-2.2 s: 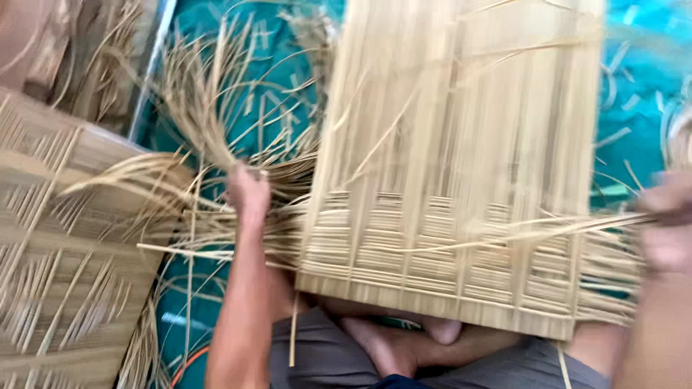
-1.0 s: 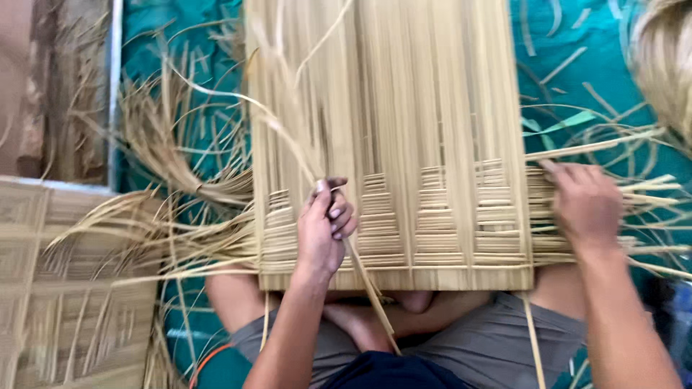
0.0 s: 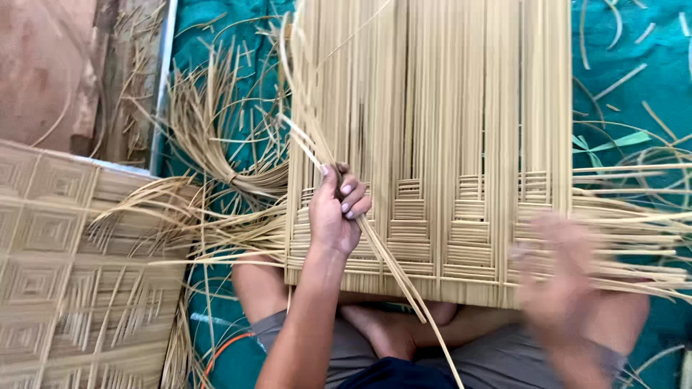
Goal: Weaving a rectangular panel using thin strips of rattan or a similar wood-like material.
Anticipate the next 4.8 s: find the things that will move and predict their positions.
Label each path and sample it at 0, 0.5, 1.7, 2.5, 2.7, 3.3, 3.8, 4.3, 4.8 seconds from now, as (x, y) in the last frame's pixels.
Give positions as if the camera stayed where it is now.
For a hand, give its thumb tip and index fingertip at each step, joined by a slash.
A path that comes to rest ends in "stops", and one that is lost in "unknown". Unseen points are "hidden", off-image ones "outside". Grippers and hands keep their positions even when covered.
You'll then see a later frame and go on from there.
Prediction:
small bunch of thin rattan strips: (330, 173) (309, 173) (338, 186) (370, 204) (390, 206) (448, 189) (311, 183) (321, 167) (324, 164)
left hand: (327, 163)/(345, 168) (300, 167)/(321, 164) (336, 190)/(360, 187) (383, 214)/(402, 213) (384, 211)/(405, 212) (446, 285)/(445, 290) (136, 135)/(152, 123) (290, 207)/(291, 195) (288, 194)/(290, 196)
right hand: (523, 251)/(539, 220) (413, 338)/(412, 296) (449, 254)/(432, 237) (456, 253)/(445, 227) (461, 251)/(439, 223) (437, 218)/(426, 228) (381, 252)/(385, 264) (361, 192)/(369, 189) (361, 190)/(369, 194)

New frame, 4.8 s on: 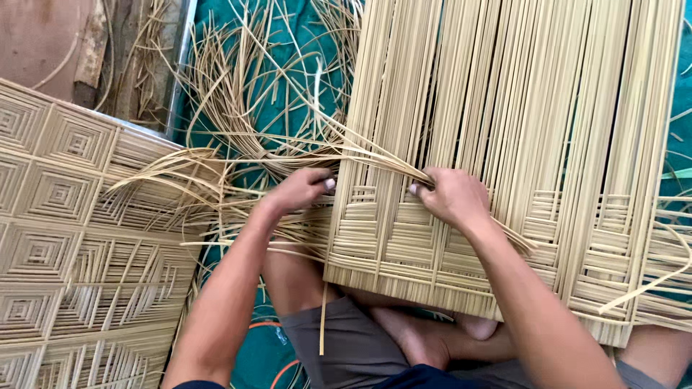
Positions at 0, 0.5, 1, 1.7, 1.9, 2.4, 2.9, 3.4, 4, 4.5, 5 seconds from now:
small bunch of thin rattan strips: (378, 159) (383, 156) (384, 164) (382, 161) (383, 162) (384, 161) (390, 166) (355, 180) (368, 198) (370, 198) (371, 205)
left hand: (331, 186)/(331, 187) (331, 191)/(332, 186) (328, 199)/(325, 189) (329, 195)/(327, 204) (328, 196)/(327, 202) (332, 185)/(330, 187) (342, 195)/(340, 192) (365, 188)/(374, 189) (376, 240)/(370, 241) (371, 238)/(370, 239) (371, 255)/(375, 252)
right hand: (418, 193)/(424, 197) (417, 192)/(421, 180) (409, 193)/(419, 191) (414, 193)/(419, 185) (416, 192)/(421, 187) (417, 193)/(422, 185) (413, 196)/(417, 190) (387, 242)/(383, 260) (375, 225)/(381, 225) (376, 227)/(378, 226) (376, 241)/(382, 237)

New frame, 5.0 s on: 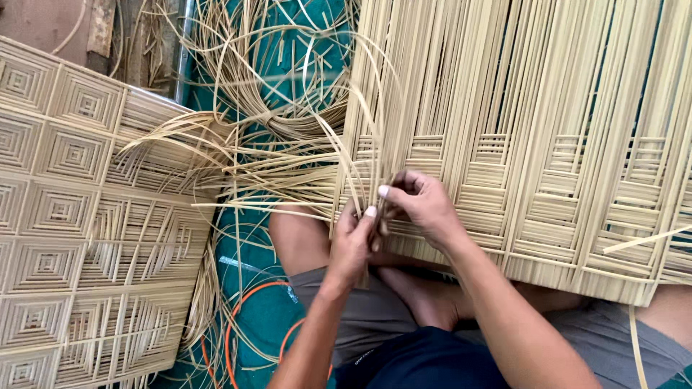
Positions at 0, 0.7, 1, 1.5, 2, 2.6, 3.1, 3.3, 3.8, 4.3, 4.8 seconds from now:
small bunch of thin rattan strips: (373, 157) (384, 159) (386, 161) (389, 162) (392, 162) (396, 162) (401, 161) (394, 162) (392, 157) (380, 158) (326, 161)
left hand: (374, 209)/(378, 207) (374, 208)/(381, 211) (377, 206)/(385, 212) (371, 207)/(377, 207) (374, 208)/(373, 206) (372, 214)/(379, 215) (356, 201)/(371, 203) (370, 208)/(379, 212) (376, 215)/(386, 224) (386, 229)/(386, 239) (330, 150)/(330, 153)
right hand: (378, 193)/(385, 190) (374, 191)/(376, 193) (369, 195)/(375, 193) (371, 195)/(375, 192) (374, 198)/(376, 192) (380, 197)/(385, 198) (380, 197)/(381, 195) (374, 197)/(377, 193) (380, 197)/(378, 187) (384, 195)/(380, 190) (398, 214)/(399, 216)

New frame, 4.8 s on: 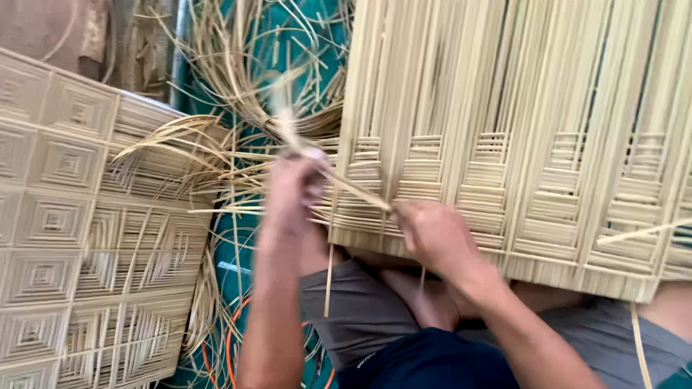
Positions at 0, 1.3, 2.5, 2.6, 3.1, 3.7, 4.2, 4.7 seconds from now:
small bunch of thin rattan strips: (319, 164) (365, 132) (296, 110) (302, 100) (314, 91) (324, 87) (338, 86) (335, 82)
left hand: (323, 153)/(323, 156) (373, 181)/(375, 172) (301, 124)/(310, 123) (307, 111)/(317, 111) (317, 104)/(326, 103) (328, 103)/(334, 101) (341, 102)/(344, 102) (339, 95)/(345, 100)
right hand: (393, 216)/(395, 217) (364, 150)/(365, 134) outside (343, 67)/(346, 60) (366, 91)/(368, 86) (369, 87)/(364, 73) (358, 84)/(352, 81) (357, 80)/(355, 81)

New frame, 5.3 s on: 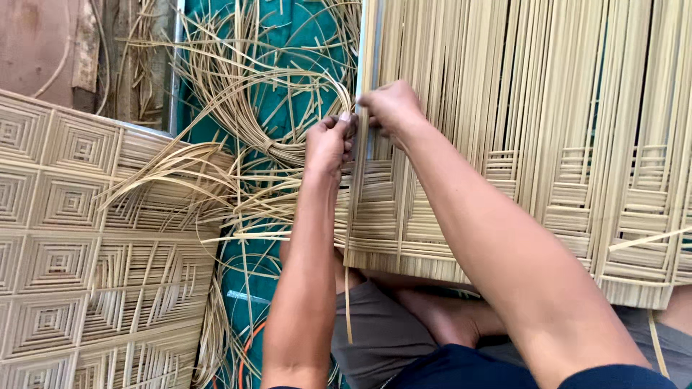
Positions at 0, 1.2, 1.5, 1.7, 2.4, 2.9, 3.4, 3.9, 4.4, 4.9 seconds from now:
small bunch of thin rattan strips: (346, 103) (386, 104) (442, 104) (440, 105) (419, 97) (415, 97) (416, 88) (413, 82) stops
left hand: (349, 116)/(352, 121) (361, 139)/(366, 133) (353, 145)/(360, 139) (354, 145)/(359, 139) (411, 137)/(407, 129) (405, 132)/(402, 125) (395, 130)/(395, 128) (391, 123)/(393, 121) stops
right hand: (362, 103)/(363, 105) (382, 122)/(394, 103) (439, 115)/(439, 106) (439, 115)/(443, 104) (450, 94)/(437, 97) (437, 111)/(429, 117) (396, 121)/(406, 113) (402, 107)/(416, 98) (403, 106)/(411, 111) (405, 104)/(414, 108)

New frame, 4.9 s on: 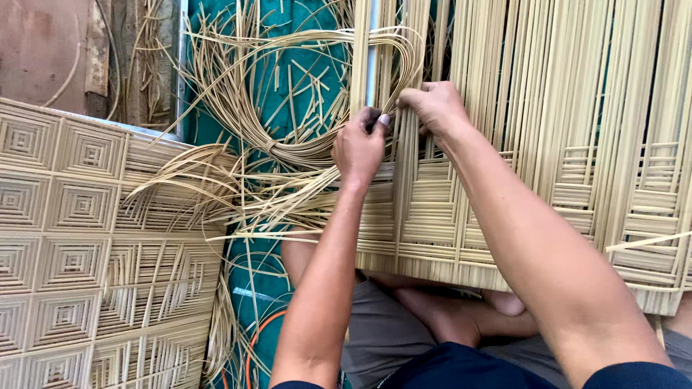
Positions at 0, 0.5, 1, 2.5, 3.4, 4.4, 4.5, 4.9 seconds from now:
small bunch of thin rattan strips: (409, 76) (429, 93) (506, 97) (506, 97) (499, 164) (466, 149) (461, 142) (452, 138)
partly woven rectangular rattan panel: (529, 119) (529, 119) (523, 118) (530, 198) (526, 203) stops
left hand: (385, 119)/(385, 118) (390, 140)/(404, 135) (369, 135)/(380, 128) (390, 205)/(375, 173) (449, 233)/(455, 206) (446, 213)/(447, 203) (445, 206)/(442, 192) (440, 210)/(439, 200)
right hand: (399, 101)/(408, 105) (414, 111)/(420, 95) outside (612, 249)/(626, 211) (512, 233)/(513, 209) (459, 163)/(462, 133) (461, 143)/(459, 119) (458, 167)/(457, 153)

